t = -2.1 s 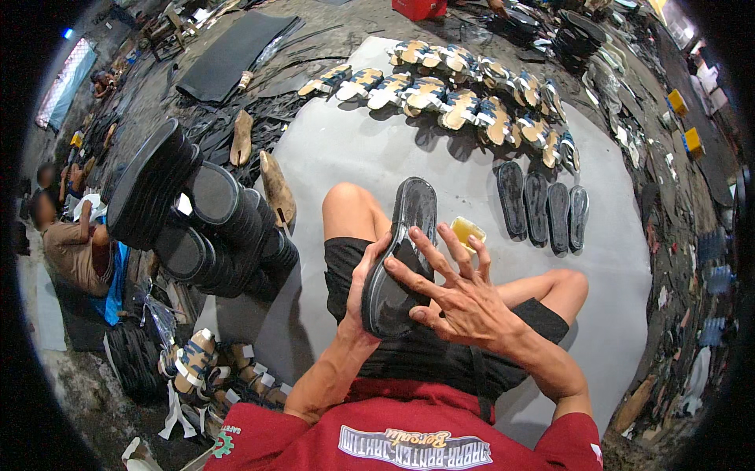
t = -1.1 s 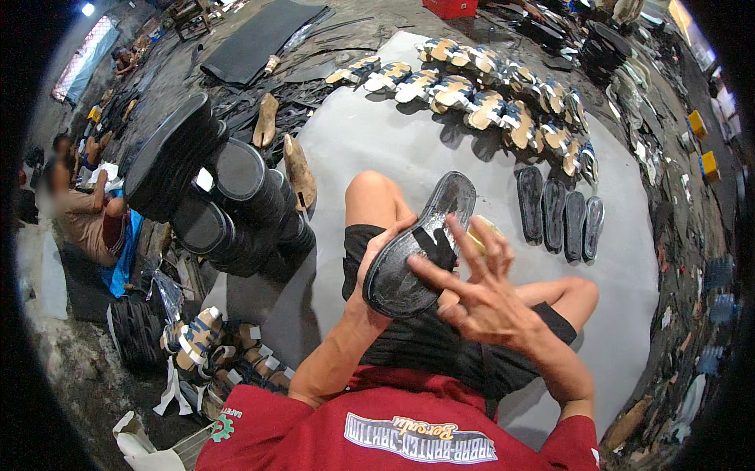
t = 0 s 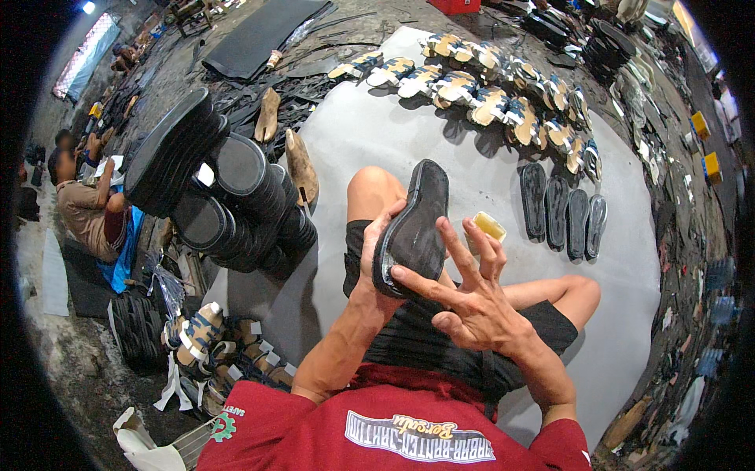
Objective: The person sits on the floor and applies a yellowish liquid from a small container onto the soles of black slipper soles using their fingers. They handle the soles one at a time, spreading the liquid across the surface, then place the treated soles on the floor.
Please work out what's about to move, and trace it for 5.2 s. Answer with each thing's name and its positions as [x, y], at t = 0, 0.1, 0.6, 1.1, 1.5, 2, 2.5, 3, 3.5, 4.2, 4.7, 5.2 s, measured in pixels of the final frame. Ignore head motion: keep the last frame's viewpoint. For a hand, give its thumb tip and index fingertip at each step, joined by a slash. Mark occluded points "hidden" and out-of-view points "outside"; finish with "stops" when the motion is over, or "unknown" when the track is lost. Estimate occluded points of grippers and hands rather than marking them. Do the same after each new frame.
black slipper sole: [414, 231] [415, 232] [405, 227] [443, 223] [505, 179] [509, 186] stops
black slipper sole: [165, 139] [165, 139] [165, 139] [165, 139] [165, 139] [165, 139] [165, 139] [161, 143] [296, 252] [314, 299] [299, 238] [443, 265]
left hand: [395, 206]/[427, 206] [394, 207]/[426, 205] [389, 206]/[427, 208] [407, 220]/[441, 231] [409, 219]/[436, 221] [421, 227]/[438, 222] [150, 185]/[96, 190] [147, 175]/[128, 156] [290, 293]/[253, 282] [316, 324]/[283, 309] [232, 255]/[248, 201] [391, 237]/[435, 224]
right hand: [427, 319]/[400, 277] [424, 323]/[399, 283] [460, 281]/[449, 238] [471, 266]/[483, 209] [497, 204]/[524, 179] [503, 204]/[526, 180] [548, 240]/[566, 219] [512, 242]/[530, 213] [474, 246]/[482, 226] [475, 243]/[478, 229] [534, 220]/[505, 223] [509, 250]/[471, 202]

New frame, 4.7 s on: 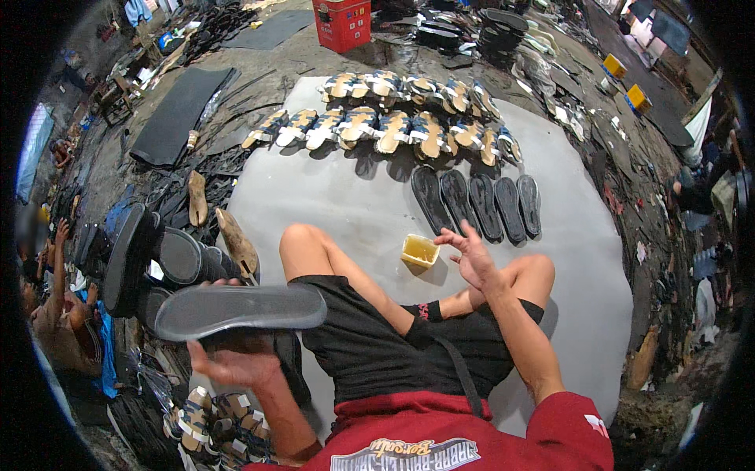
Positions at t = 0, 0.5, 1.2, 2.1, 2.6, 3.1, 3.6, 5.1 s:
black slipper sole: [241, 311] [371, 299] [352, 292] [372, 321] [358, 331] [346, 324] [312, 307] [353, 286]
left hand: [192, 338]/[193, 288] [314, 289]/[353, 265] [338, 300]/[350, 262] [334, 279]/[376, 261] [326, 275]/[373, 263] [321, 271]/[368, 262] [275, 286]/[326, 269] [322, 271]/[362, 258]
right hand: [462, 224]/[435, 236] [413, 271]/[371, 238] [359, 328]/[366, 251] [372, 296]/[362, 244] [374, 312]/[356, 266] [380, 348]/[347, 320] [437, 245]/[431, 245] [391, 318]/[371, 275]

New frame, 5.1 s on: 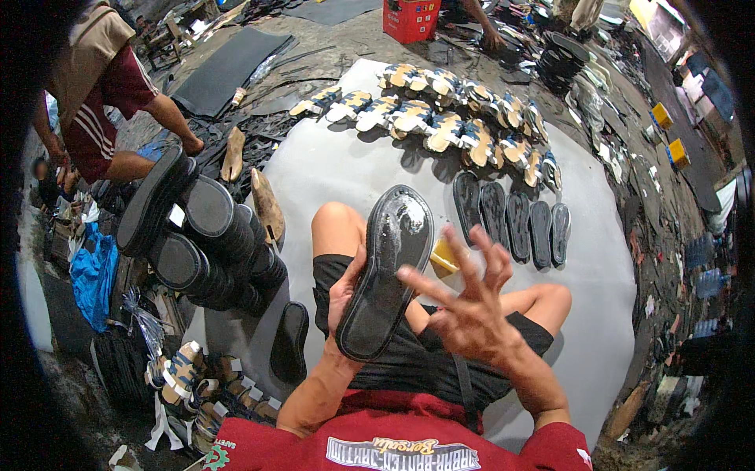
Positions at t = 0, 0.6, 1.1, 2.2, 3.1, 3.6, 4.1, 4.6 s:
black slipper sole: [386, 273] [391, 291] [390, 288] [387, 274] [394, 293] [389, 277] [360, 306] [376, 285]
left hand: [358, 252]/[402, 248] [376, 262]/[414, 262] [370, 255]/[402, 253] [363, 250]/[396, 238] [381, 272]/[410, 258] [360, 279]/[373, 237] [306, 261]/[347, 245] [324, 238]/[352, 222]
right hand: [421, 312]/[410, 266] [425, 277]/[406, 241] [414, 301]/[393, 265] [385, 351]/[360, 310] [407, 335]/[367, 302] [394, 317]/[426, 217] [441, 266]/[444, 253] [487, 241]/[462, 247]

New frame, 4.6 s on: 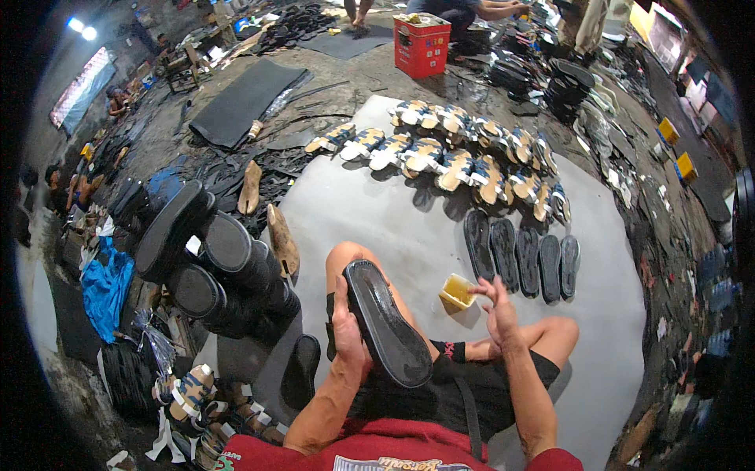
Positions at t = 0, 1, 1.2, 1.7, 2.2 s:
black slipper sole: [386, 324] [415, 352] [412, 356] [394, 362] [391, 344]
left hand: [337, 279]/[363, 263] [388, 299]/[418, 267] [391, 296]/[425, 272] [385, 289]/[423, 285] [377, 271]/[417, 263]
right hand: [495, 278]/[471, 285] [416, 338]/[410, 287] [418, 337]/[409, 289] [423, 339]/[404, 303] [409, 380]/[384, 346]

